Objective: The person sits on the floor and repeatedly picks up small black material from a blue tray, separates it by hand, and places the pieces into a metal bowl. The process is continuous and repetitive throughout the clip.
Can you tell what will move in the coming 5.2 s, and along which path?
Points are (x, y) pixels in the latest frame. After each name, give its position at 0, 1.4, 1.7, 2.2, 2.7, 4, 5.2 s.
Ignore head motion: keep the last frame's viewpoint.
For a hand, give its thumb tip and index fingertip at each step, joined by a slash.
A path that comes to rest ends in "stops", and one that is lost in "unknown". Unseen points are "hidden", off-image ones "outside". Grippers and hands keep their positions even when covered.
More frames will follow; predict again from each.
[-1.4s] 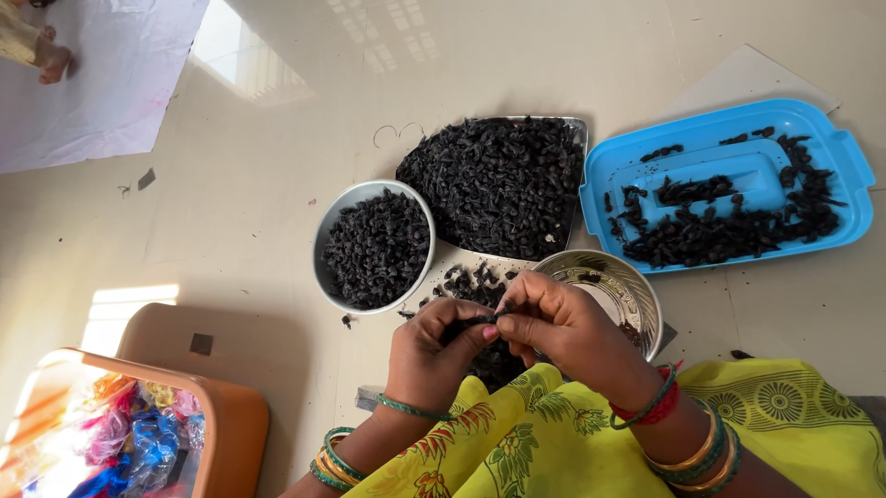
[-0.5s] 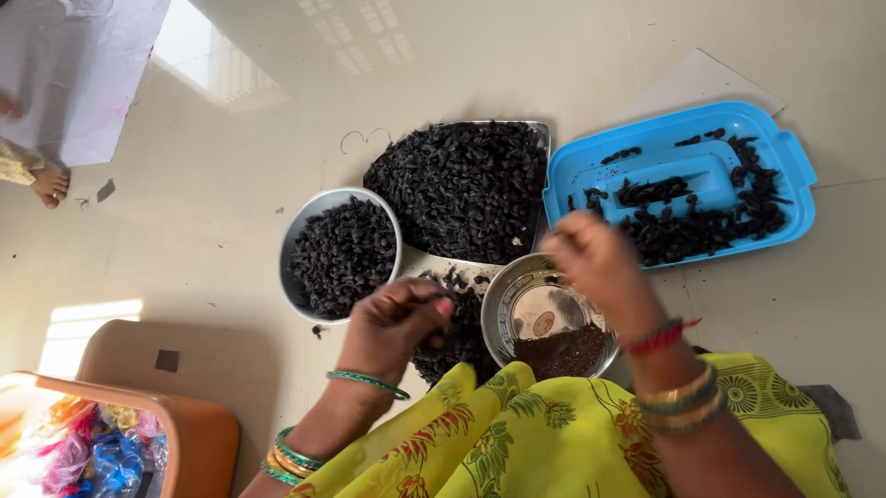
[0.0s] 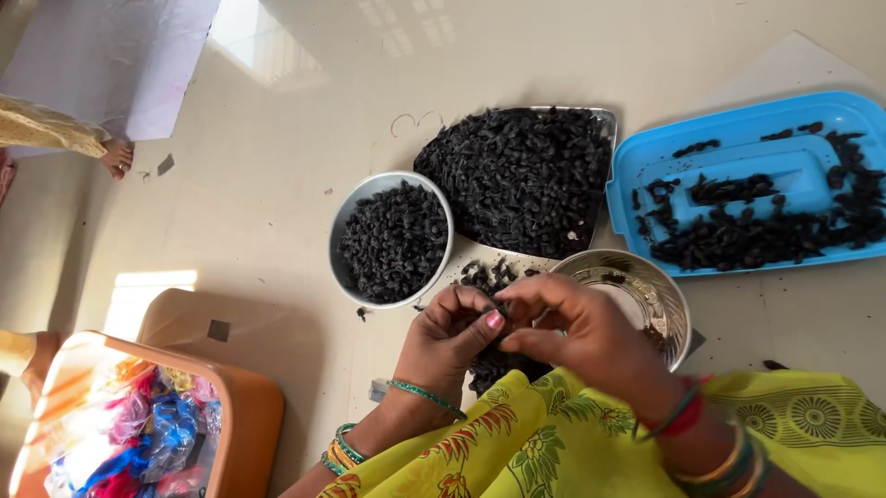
left hand: (494, 316)/(488, 313) (478, 310)/(473, 302) (497, 310)/(493, 303) (497, 310)/(484, 288) (511, 333)/(511, 319) (487, 319)/(495, 314) (499, 333)/(496, 329)
right hand: (525, 327)/(508, 300) (586, 311)/(573, 311) (680, 222)/(693, 200) (505, 329)/(508, 312) (519, 320)/(518, 314) (646, 212)/(650, 198) (512, 332)/(517, 323)

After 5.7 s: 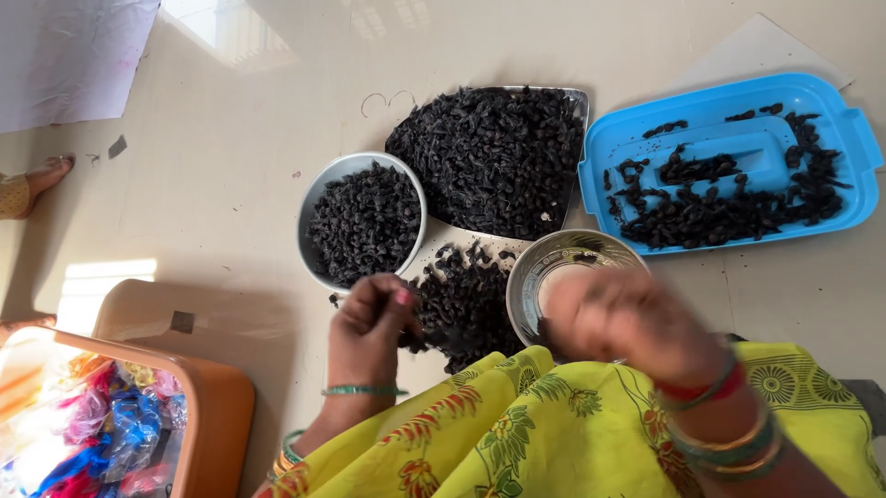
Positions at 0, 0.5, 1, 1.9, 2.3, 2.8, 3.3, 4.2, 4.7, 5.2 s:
small black cotton wick: hidden (463, 296) (482, 305) (482, 309) hidden hidden hidden hidden hidden hidden
small black cotton wick: hidden hidden hidden hidden hidden hidden hidden hidden (449, 302) (480, 323)
left hand: (418, 297)/(418, 294) (460, 307)/(466, 295) (478, 321)/(461, 298) (472, 320)/(472, 312) (456, 306)/(457, 305) (463, 319)/(457, 284) (467, 333)/(456, 279) (454, 310)/(420, 284) (470, 326)/(428, 259) (489, 340)/(482, 309)
right hand: (580, 303)/(583, 327) (589, 216)/(582, 189) (502, 312)/(494, 305) (490, 319)/(489, 315) (520, 319)/(511, 314) (531, 272)/(515, 252) (486, 334)/(482, 323) (601, 225)/(596, 214) (480, 333)/(461, 306) (497, 323)/(487, 313)

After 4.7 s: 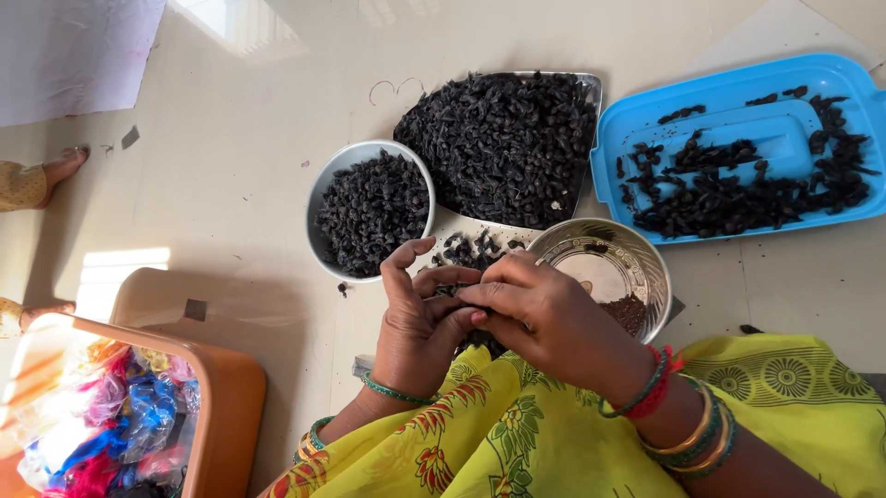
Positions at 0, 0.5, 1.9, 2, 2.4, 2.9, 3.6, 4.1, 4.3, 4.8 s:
small black cotton wick: (450, 290) (482, 312) hidden hidden hidden hidden hidden hidden hidden hidden
small black cotton wick: hidden hidden hidden hidden hidden hidden hidden hidden (471, 290) (482, 305)
left hand: (471, 315)/(428, 247) (491, 329)/(484, 298) (455, 302)/(465, 293) (452, 303)/(466, 291) (456, 297)/(453, 265) (473, 306)/(467, 286) (469, 309)/(471, 293) (472, 302)/(484, 287) (468, 302)/(477, 283) (476, 314)/(458, 283)
right hand: (481, 322)/(461, 295) (498, 313)/(488, 302) (595, 221)/(599, 210) (621, 203)/(629, 183) (485, 313)/(472, 286) (488, 292)/(485, 286) (487, 308)/(493, 302) (628, 202)/(632, 187) (579, 229)/(567, 197) (494, 315)/(490, 303)

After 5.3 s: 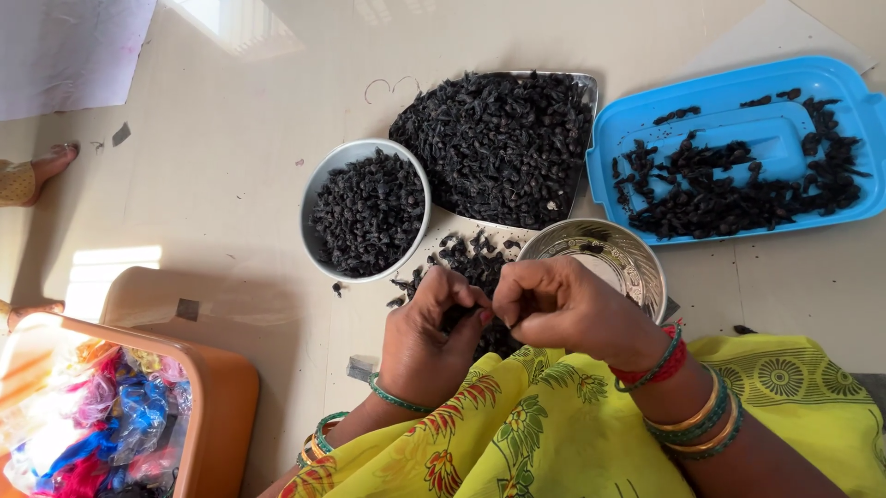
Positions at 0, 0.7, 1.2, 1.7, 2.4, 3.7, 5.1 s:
small black cotton wick: hidden (463, 299) (472, 301) (479, 300) (482, 299) hidden hidden
left hand: (480, 316)/(465, 306) (479, 317)/(452, 264) (485, 323)/(445, 255) (484, 319)/(481, 293) (470, 300)/(470, 297) (464, 298)/(471, 283) (462, 312)/(474, 291)
right hand: (519, 333)/(515, 327) (614, 210)/(611, 179) (497, 310)/(481, 297) (496, 302)/(497, 293) (495, 309)/(493, 313) (566, 239)/(554, 225) (674, 192)/(669, 169)

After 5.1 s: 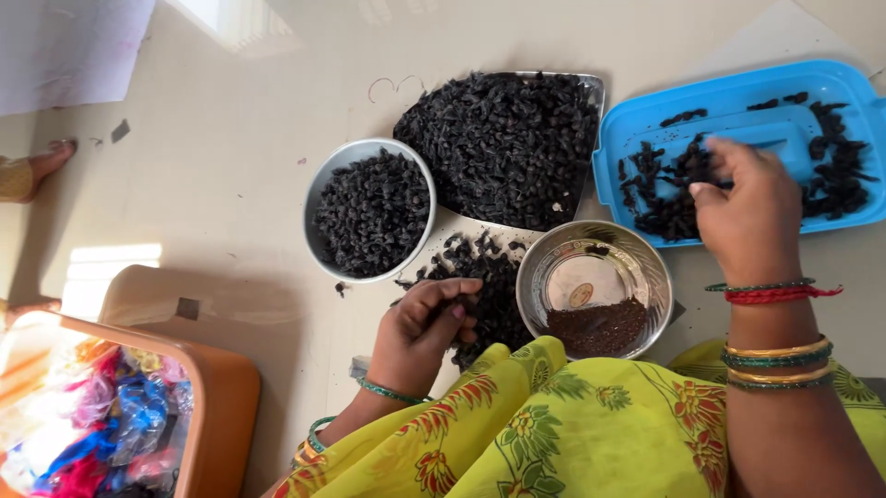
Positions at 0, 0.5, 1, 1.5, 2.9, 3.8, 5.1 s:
left hand: (461, 310)/(473, 289) (474, 316)/(454, 274) (459, 312)/(441, 288) (449, 314)/(440, 268) (437, 310)/(427, 281) (469, 310)/(439, 265) (453, 290)/(461, 283)
right hand: (674, 191)/(669, 168) (490, 322)/(470, 299) (513, 342)/(514, 339) (657, 195)/(671, 166) (594, 252)/(582, 248) (490, 312)/(484, 303) (637, 183)/(648, 165)

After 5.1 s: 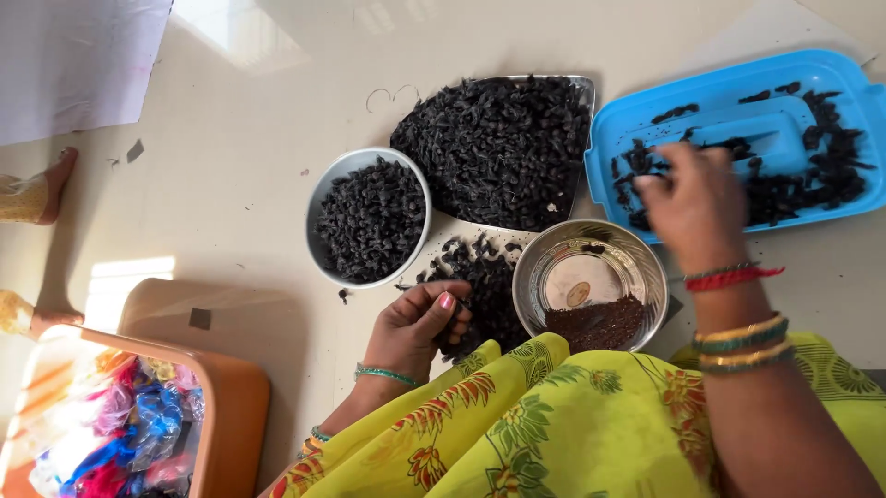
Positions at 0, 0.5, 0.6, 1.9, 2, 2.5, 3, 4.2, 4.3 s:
small black cotton wick: hidden hidden hidden (456, 298) (458, 301) (469, 313) (525, 295) hidden hidden
left hand: (449, 298)/(458, 290) (466, 313)/(450, 275) (471, 317)/(452, 276) (457, 310)/(457, 297) (458, 312)/(462, 301) (474, 324)/(468, 322) (470, 328)/(476, 335) (461, 311)/(459, 310) (461, 311)/(458, 310)
right hand: (631, 185)/(642, 168) (476, 312)/(472, 309) (485, 304)/(484, 304) (586, 215)/(581, 190) (533, 260)/(517, 243) (484, 319)/(482, 307) (527, 295)/(528, 308) (482, 314)/(475, 301) (480, 316)/(479, 303)

